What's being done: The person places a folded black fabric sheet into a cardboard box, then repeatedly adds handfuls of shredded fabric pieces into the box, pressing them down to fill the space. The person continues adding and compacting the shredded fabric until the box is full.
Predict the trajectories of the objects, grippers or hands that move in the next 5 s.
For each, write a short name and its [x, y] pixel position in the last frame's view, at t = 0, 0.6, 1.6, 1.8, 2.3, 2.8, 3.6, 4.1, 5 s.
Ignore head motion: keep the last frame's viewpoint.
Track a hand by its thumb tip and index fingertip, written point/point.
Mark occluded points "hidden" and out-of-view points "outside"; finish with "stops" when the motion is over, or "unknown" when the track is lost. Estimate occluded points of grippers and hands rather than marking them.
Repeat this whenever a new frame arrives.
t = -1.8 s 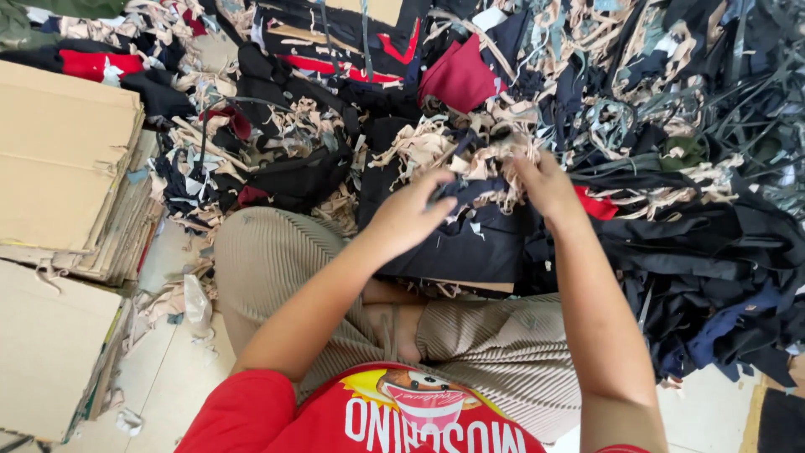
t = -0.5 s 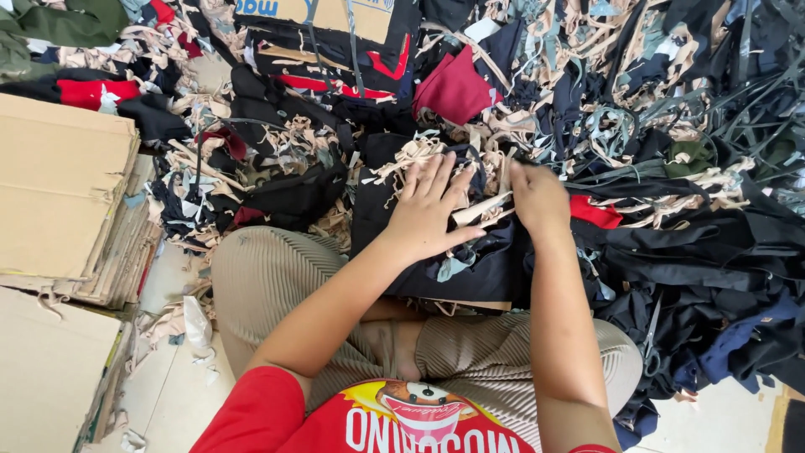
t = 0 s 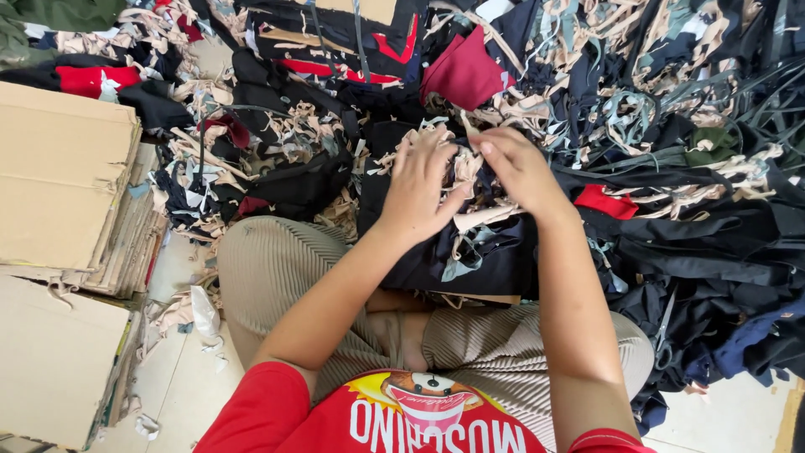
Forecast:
bunch of beige and navy fabric shreds: [478, 186] [496, 171] [484, 164] [484, 164] [485, 174] [482, 174] [478, 153] stops
bunch of beige and grey fabric shreds: hidden hidden hidden hidden hidden hidden hidden [553, 28] [476, 192]
left hand: [471, 187]/[459, 148] [478, 274]/[475, 206] [472, 193]/[468, 150] [471, 192]/[468, 148] [467, 152]/[454, 111] [459, 136]/[458, 124] [489, 203]/[491, 154] [486, 207]/[490, 156] [398, 148]/[417, 138]
right hand: [481, 145]/[471, 134] [462, 274]/[468, 220] [486, 176]/[504, 151] [486, 173]/[503, 149] [495, 134]/[490, 126] [498, 126]/[498, 132] [541, 96]/[544, 80] [579, 16]/[576, 5] [493, 184]/[491, 166]

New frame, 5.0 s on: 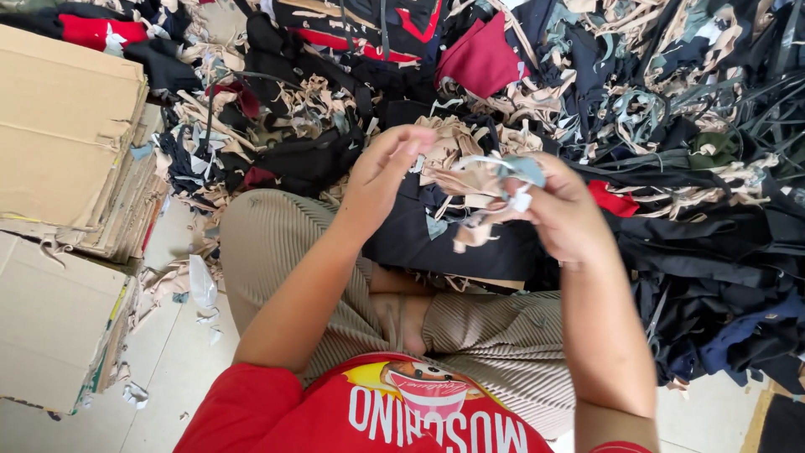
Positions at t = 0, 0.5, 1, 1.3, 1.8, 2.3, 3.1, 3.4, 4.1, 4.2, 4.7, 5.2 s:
bunch of beige and grey fabric shreds: [491, 191] [439, 192] [435, 202] [443, 206] [438, 185] stops
small black fabric scrap: hidden hidden hidden hidden hidden [534, 84] [517, 88] [482, 101] [477, 103] [480, 135] hidden hidden
black cloth with beige shreds: hidden hidden hidden hidden outside outside [605, 16] [603, 21] [679, 83] [679, 83] hidden hidden
bunch of grey-green and beige fabric shreds: hidden hidden hidden hidden hidden outside outside outside outside outside [726, 24] [651, 33]
left hand: [417, 141]/[436, 132] [419, 172]/[423, 149] [433, 190]/[430, 151] [468, 239]/[475, 188] [492, 215]/[502, 167] [492, 213]/[500, 167] [526, 64]/[526, 58] [478, 60]/[458, 10] [463, 128]/[482, 108] [457, 123]/[471, 111] [574, 69]/[578, 52] [600, 45]/[608, 44]
right hand: [507, 184]/[505, 165] [459, 208]/[467, 195] [449, 209]/[459, 197] [536, 154]/[536, 153] [597, 27]/[589, 28] [555, 113]/[575, 104] unknown

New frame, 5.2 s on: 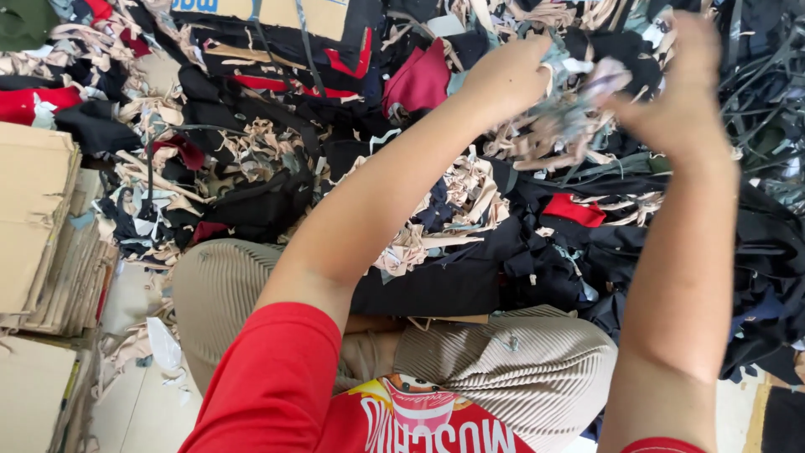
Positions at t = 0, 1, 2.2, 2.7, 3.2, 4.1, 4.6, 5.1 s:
bunch of grey-green and beige fabric shreds: [566, 94] [442, 248] [431, 260] [427, 249] [403, 276] stops
bunch of grey-green and beige fabric shreds: hidden [529, 120] [529, 120] [529, 120] [543, 99] [389, 211] [424, 254] [452, 250]
left hand: [542, 76]/[551, 73] [439, 245]/[454, 203] [412, 281]/[422, 250] [401, 267]/[419, 254] [491, 114]/[502, 109] [391, 193]/[389, 166] [415, 242]/[413, 214] [444, 268]/[449, 237]
right hand: [599, 104]/[658, 26] [473, 235]/[477, 222] [473, 264]/[458, 258] [537, 152]/[540, 132] [577, 98]/[567, 83] [431, 200]/[437, 174] [471, 236]/[483, 220] [488, 222]/[498, 217]

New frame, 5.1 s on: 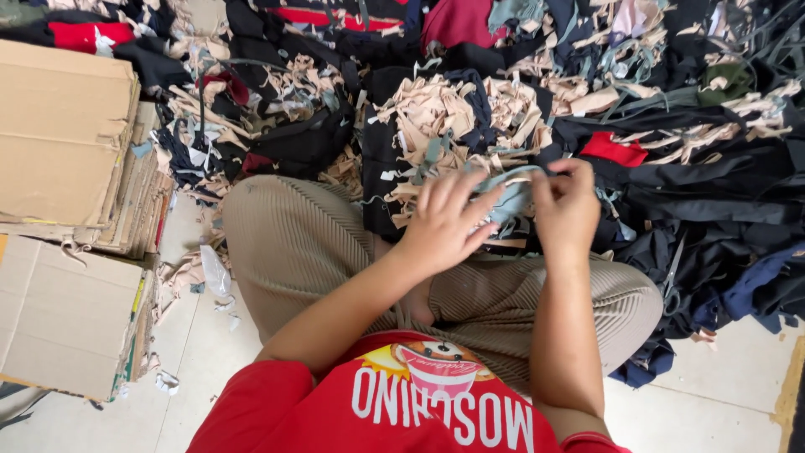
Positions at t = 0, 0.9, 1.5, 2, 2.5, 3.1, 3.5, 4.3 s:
bunch of grey-green and beige fabric shreds: [509, 195] [476, 188] [456, 204] [511, 220] stops
large navy fabric piece: hidden [582, 15] [582, 15] [582, 15] outside outside [674, 21] [674, 21]
bunch of grey-green fabric shreds: hidden hidden [525, 1] [525, 1] [525, 1] [525, 1] outside [488, 54]
left hand: [492, 221]/[501, 188] [469, 199]/[466, 152] [457, 163]/[451, 122] [490, 213]/[490, 155] [491, 147]/[495, 127] [539, 63]/[546, 57] [489, 62]/[499, 58] [491, 91]/[481, 79]
right hand: [538, 176]/[549, 172] [478, 194]/[507, 157] [466, 164]/[489, 131] [591, 90]/[588, 78] [616, 17]/[624, 21] outside outside [516, 128]/[520, 111]

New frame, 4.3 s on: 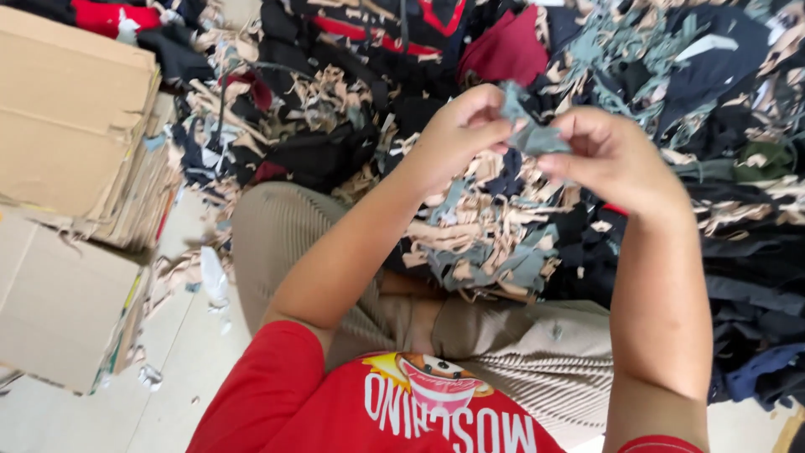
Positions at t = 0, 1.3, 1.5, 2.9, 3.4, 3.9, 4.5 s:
bunch of grey-green fabric shreds: [528, 126] [402, 264] [393, 280] [433, 262] [426, 294] stops
triangular navy fabric piece: hidden hidden hidden hidden [597, 130] [597, 130] [749, 123]
left hand: [517, 130]/[507, 113] [453, 272]/[447, 231] [442, 268]/[442, 229] [484, 208]/[474, 161] [506, 197]/[504, 156] [543, 138]/[542, 120] [668, 177]/[673, 74]
right hand: [536, 169]/[543, 152] [432, 198]/[440, 180] [450, 197]/[451, 190] [491, 211]/[522, 177] [521, 191]/[557, 169] [587, 147]/[598, 141] outside

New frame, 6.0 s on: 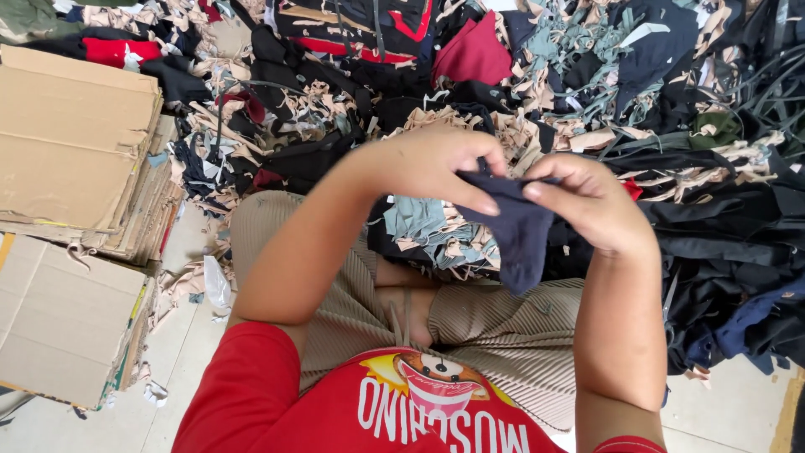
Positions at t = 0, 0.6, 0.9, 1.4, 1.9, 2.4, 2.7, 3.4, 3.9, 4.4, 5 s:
triangular navy fabric piece: [516, 224] [534, 126] [491, 171] [483, 164] [479, 176] stops
black fabric strip: hidden hidden hidden [572, 71] [572, 71] [576, 88] [657, 25] [476, 115] [448, 160] [436, 174] [436, 174]
left hand: [493, 197]/[504, 178] [524, 104]/[530, 67] [463, 187]/[465, 167] [449, 176]/[445, 140] [484, 135]/[483, 112] [519, 108]/[515, 119] [527, 92]/[528, 104] [376, 79]/[407, 80] [450, 192]/[450, 151] [428, 146]/[430, 116] [435, 142]/[427, 127]
right hand: [534, 189]/[528, 179] [588, 129]/[604, 110] [517, 211]/[523, 202] [442, 191]/[469, 150] [581, 117]/[576, 110] [573, 94]/[593, 77] [699, 20]/[711, 14] [511, 128]/[508, 118] [456, 177]/[467, 141] [513, 146]/[496, 130] [424, 89]/[445, 111]

